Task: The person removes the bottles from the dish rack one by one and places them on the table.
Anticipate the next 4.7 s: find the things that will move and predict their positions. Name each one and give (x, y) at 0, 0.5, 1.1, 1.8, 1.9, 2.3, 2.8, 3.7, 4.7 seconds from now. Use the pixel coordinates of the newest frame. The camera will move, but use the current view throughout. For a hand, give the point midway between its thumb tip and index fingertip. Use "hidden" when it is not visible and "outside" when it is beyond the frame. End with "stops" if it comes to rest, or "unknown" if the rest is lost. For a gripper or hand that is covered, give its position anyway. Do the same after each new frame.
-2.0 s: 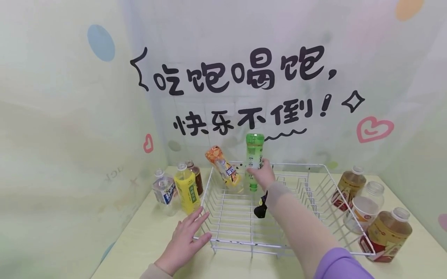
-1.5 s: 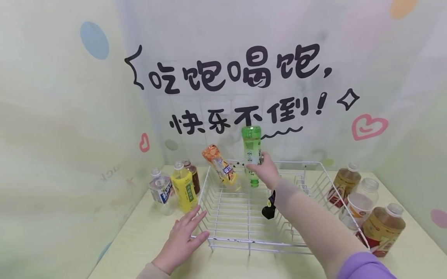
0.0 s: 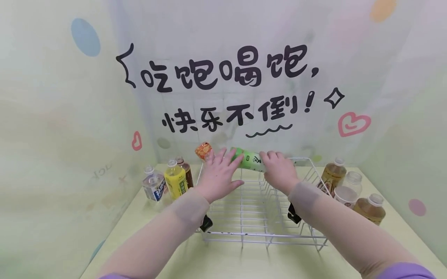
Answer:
green tea bottle with green cap: (256, 161) (257, 165) (252, 166) (244, 164) (242, 163) (238, 159) (228, 155) (185, 172) (151, 199)
left hand: (237, 168) (242, 165) (241, 166) (236, 165) (235, 164) (228, 162) (217, 161) (179, 178) (146, 202)
right hand: (258, 162) (253, 163) (249, 163) (246, 164) (246, 164) (253, 165) (277, 169) (314, 203) (318, 217)

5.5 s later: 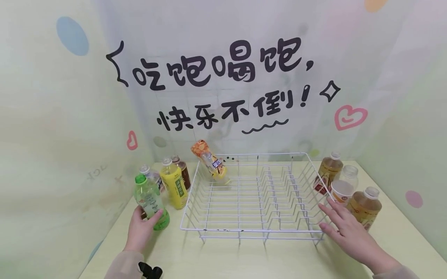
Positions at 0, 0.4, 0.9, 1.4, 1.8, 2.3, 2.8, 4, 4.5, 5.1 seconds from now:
left hand: (148, 204) (149, 203) (147, 205) (130, 210) (146, 193) (186, 162) (203, 156) (209, 165) (211, 165) (212, 160)

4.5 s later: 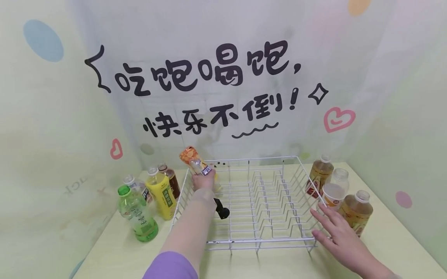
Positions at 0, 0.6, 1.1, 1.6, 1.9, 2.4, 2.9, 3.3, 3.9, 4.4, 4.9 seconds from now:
clear bottle with orange label: (199, 166) (201, 159) (209, 151) (213, 150) (217, 151) (220, 155) (225, 161) (227, 164) (227, 167) (227, 170) (230, 171)
left hand: (200, 172) (201, 166) (208, 159) (209, 158) (209, 160) (209, 164) (213, 168) (215, 170) (213, 172) (215, 171) (219, 173)
right hand: (304, 221) (305, 221) (305, 221) (305, 220) (305, 220) (303, 218) (293, 201) (280, 186) (253, 168) (233, 168) (231, 171)

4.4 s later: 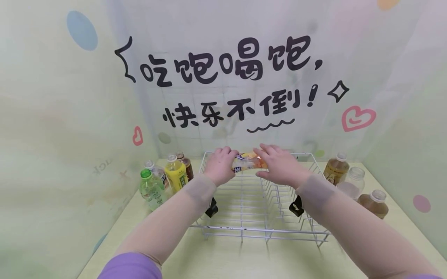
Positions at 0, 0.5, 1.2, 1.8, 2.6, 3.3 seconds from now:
clear bottle with orange label: (242, 162) (245, 163) (249, 164) (257, 162) (293, 144) (342, 133)
left hand: (230, 163) (234, 164) (237, 164) (244, 161) (217, 176) (195, 206)
right hand: (249, 161) (247, 163) (251, 167) (258, 164) (294, 152) (335, 142)

